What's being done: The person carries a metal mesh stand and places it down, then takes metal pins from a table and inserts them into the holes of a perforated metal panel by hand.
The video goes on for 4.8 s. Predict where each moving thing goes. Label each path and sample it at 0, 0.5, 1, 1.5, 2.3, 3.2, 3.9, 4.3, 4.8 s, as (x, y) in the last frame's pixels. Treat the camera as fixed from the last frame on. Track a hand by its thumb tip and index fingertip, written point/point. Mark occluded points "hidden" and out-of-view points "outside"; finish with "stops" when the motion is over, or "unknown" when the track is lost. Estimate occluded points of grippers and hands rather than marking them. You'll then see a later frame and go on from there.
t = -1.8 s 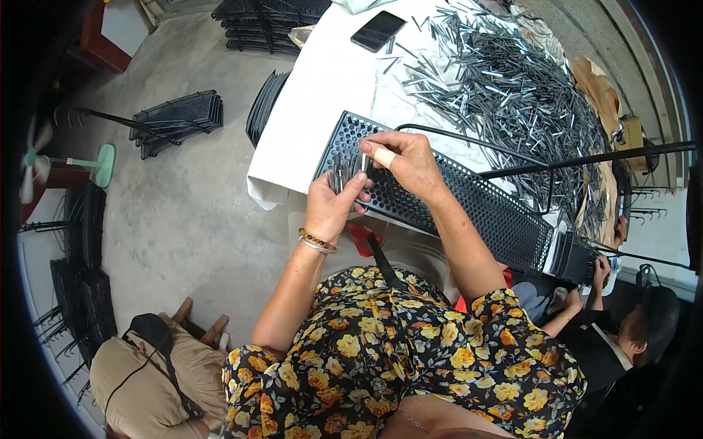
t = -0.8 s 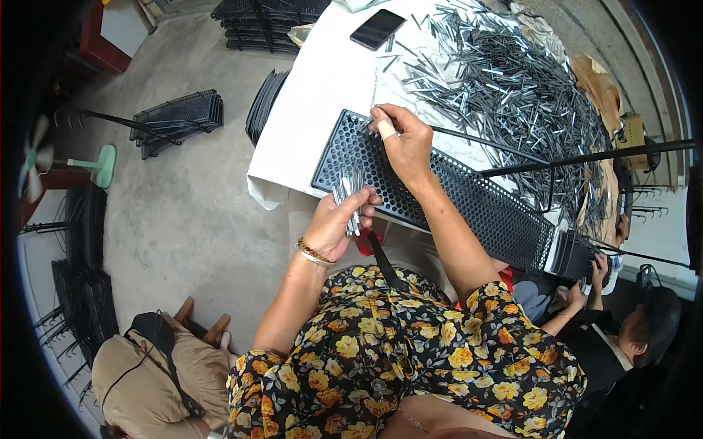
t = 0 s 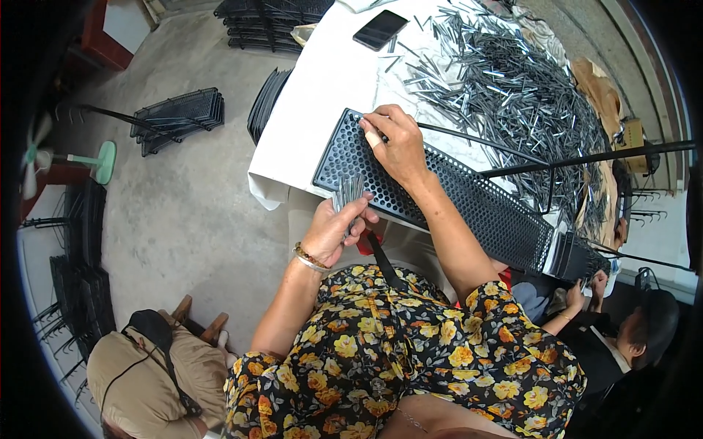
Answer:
bundle of metal pins: (348, 195) (341, 199) (338, 191) (342, 180) (348, 188) (345, 191) (353, 182) (363, 185) (354, 173)
metal pin: hidden hidden (352, 174) (369, 152) (376, 127) (392, 142) hidden hidden hidden
left hand: (364, 198)/(371, 201) (356, 201)/(365, 203) (352, 193)/(361, 191) (359, 181)/(366, 181) (362, 194)/(370, 195) (360, 192)/(370, 192) (370, 184)/(377, 185) (378, 188)/(386, 188) (372, 171)/(375, 170)
right hand: (367, 125)/(369, 117) (361, 127)/(365, 120) (363, 136)/(365, 133) (378, 134)/(374, 134) (380, 118)/(380, 110) (382, 141)/(382, 135) (405, 124)/(403, 118) (408, 122)/(409, 114) (403, 138)/(400, 137)

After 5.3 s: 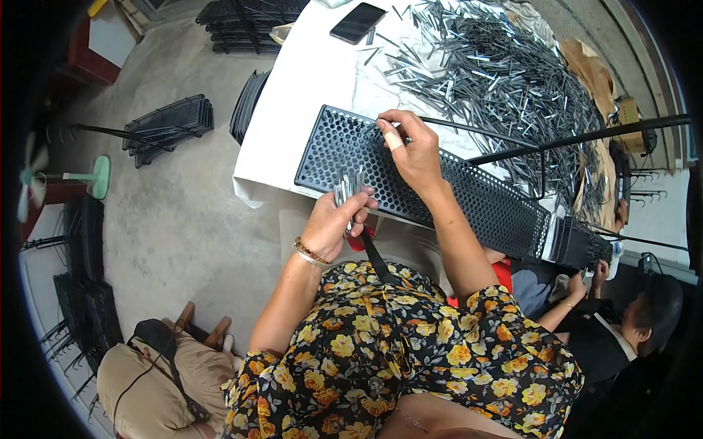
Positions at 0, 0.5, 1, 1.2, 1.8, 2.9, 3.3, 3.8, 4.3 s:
bundle of metal pins: (348, 189) (275, 171) (279, 182) (288, 186) (352, 190) (365, 195) (360, 188) (368, 184) (374, 197)
metal pin: (390, 127) (384, 132) (377, 136) (375, 133) hidden hidden hidden hidden hidden
metal pin: hidden hidden hidden hidden hidden (382, 185) (370, 179) (411, 141) (398, 131)
left hand: (363, 191)/(369, 191) (295, 167)/(301, 170) (295, 179)/(298, 178) (306, 181)/(311, 181) (365, 190)/(374, 189) (380, 196)/(386, 193) (377, 188)/(381, 184) (384, 183)/(391, 185) (391, 198)/(396, 201)
right hand: (385, 123)/(385, 117) (390, 124)/(389, 118) (384, 130)/(382, 125) (382, 127)/(381, 123) (367, 156)/(366, 156) (382, 133)/(384, 126) (382, 174)/(380, 175) (413, 137)/(411, 133) (403, 127)/(404, 121)

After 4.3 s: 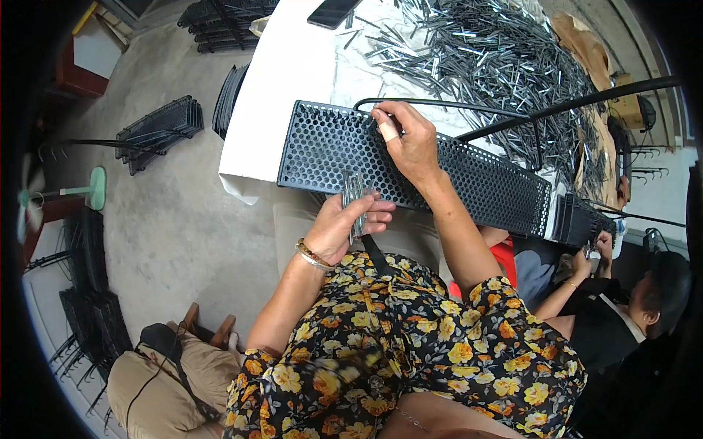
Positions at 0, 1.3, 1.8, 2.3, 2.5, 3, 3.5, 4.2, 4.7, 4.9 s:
bundle of metal pins: (354, 194) (353, 191) (353, 185) (368, 200) (362, 199) (371, 197) (368, 198) (381, 178) (389, 171) (400, 176)
metal pin: hidden (367, 181) (382, 170) (394, 125) (387, 121) hidden hidden hidden hidden hidden
metal pin: hidden hidden hidden hidden hidden (384, 192) (381, 190) (398, 175) (419, 161) (449, 131)
left hand: (372, 195)/(379, 197) (365, 192)/(380, 195) (368, 187)/(380, 187) (382, 202)/(390, 206) (377, 203)/(385, 208) (383, 204)/(390, 210) (381, 205)/(388, 207) (394, 186)/(403, 187) (401, 176)/(411, 176) (413, 180)/(422, 183)
right hand: (379, 115)/(381, 109) (372, 149)/(373, 144) (391, 151)/(389, 150) (396, 121)/(398, 113) (391, 125)/(394, 117) (391, 128)/(395, 121) (388, 131)/(392, 125) (407, 162)/(399, 161) (431, 153)/(427, 150) (456, 125)/(457, 121)

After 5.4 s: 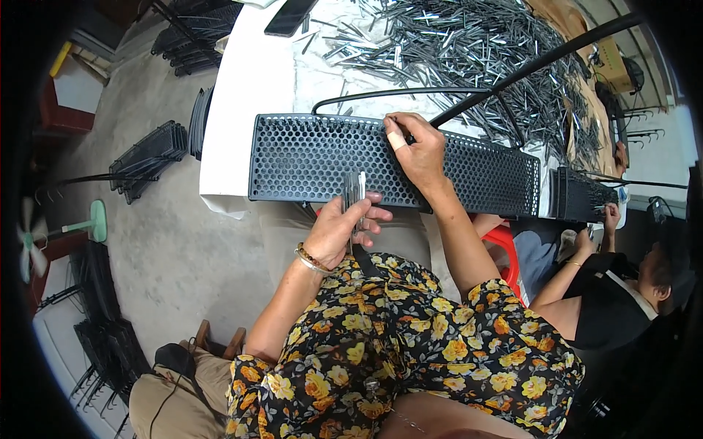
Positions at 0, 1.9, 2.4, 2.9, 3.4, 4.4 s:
bundle of metal pins: (354, 193) (339, 195) (331, 196) (317, 191) (320, 192) (326, 198)
metal pin: hidden (356, 192) (354, 133) (355, 133) stops
left hand: (367, 199)/(378, 200) (350, 194)/(362, 193) (345, 199)/(359, 200) (332, 191)/(346, 189) (335, 194)/(347, 191) (342, 201)/(355, 200)
right hand: (391, 122)/(394, 116) (360, 177)/(357, 176) (359, 125)/(362, 119) stops

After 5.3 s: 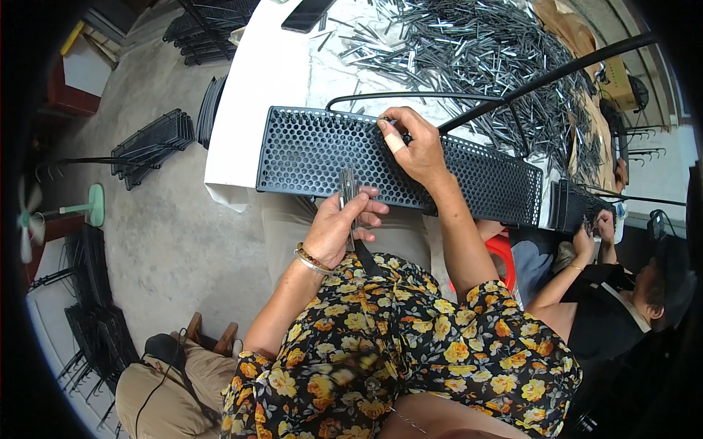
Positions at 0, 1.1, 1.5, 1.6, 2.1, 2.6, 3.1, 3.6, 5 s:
bundle of metal pins: (349, 190) (353, 203) (353, 198) (356, 192) (364, 182) (368, 188) (370, 197) (370, 194) (391, 188)
metal pin: hidden hidden hidden hidden (410, 152) (411, 128) (409, 125) hidden hidden
left hand: (364, 194)/(375, 193) (367, 201)/(379, 206) (368, 198)/(378, 202) (371, 195)/(381, 198) (381, 184)/(391, 187) (383, 191)/(394, 192) (383, 199)/(394, 206) (384, 197)/(394, 202) (403, 189)/(410, 192)
right hand: (383, 128)/(386, 119) (389, 123)/(394, 112) (384, 137)/(388, 129) (382, 156)/(382, 150) (419, 138)/(415, 134) (419, 120)/(417, 113) (411, 125)/(411, 117) (405, 131)/(408, 120) (446, 120)/(447, 116)

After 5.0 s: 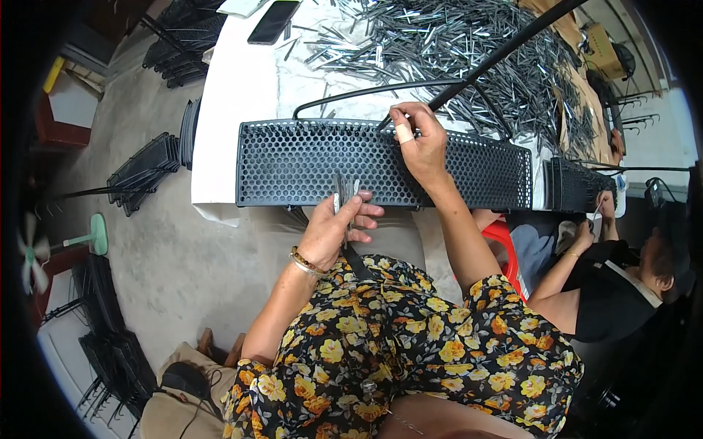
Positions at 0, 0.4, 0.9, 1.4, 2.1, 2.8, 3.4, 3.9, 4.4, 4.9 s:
bundle of metal pins: (346, 195) (346, 201) (345, 203) (340, 191) (352, 194) (349, 194) (366, 173) (384, 182) (378, 188) (378, 202)
metal pin: hidden hidden (354, 194) (353, 187) (383, 130) (372, 129) hidden hidden hidden hidden
metal pin: hidden hidden hidden hidden hidden hidden (378, 165) (420, 111) (413, 116) hidden
left hand: (358, 196)/(369, 196) (359, 202)/(369, 203) (356, 205)/(368, 206) (354, 193)/(368, 193) (365, 198)/(377, 199) (363, 197)/(375, 198) (379, 176)/(394, 183) (402, 188)/(413, 192) (396, 195)/(408, 198) (399, 209)/(409, 210)
right hand: (396, 116)/(397, 112) (389, 121)/(390, 115) (379, 125)/(380, 116) (355, 172)/(353, 169) (392, 122)/(390, 116) (378, 131)/(377, 122) (381, 161)/(376, 163) (426, 108)/(428, 102) (417, 115)/(419, 105) (425, 121)/(427, 110)

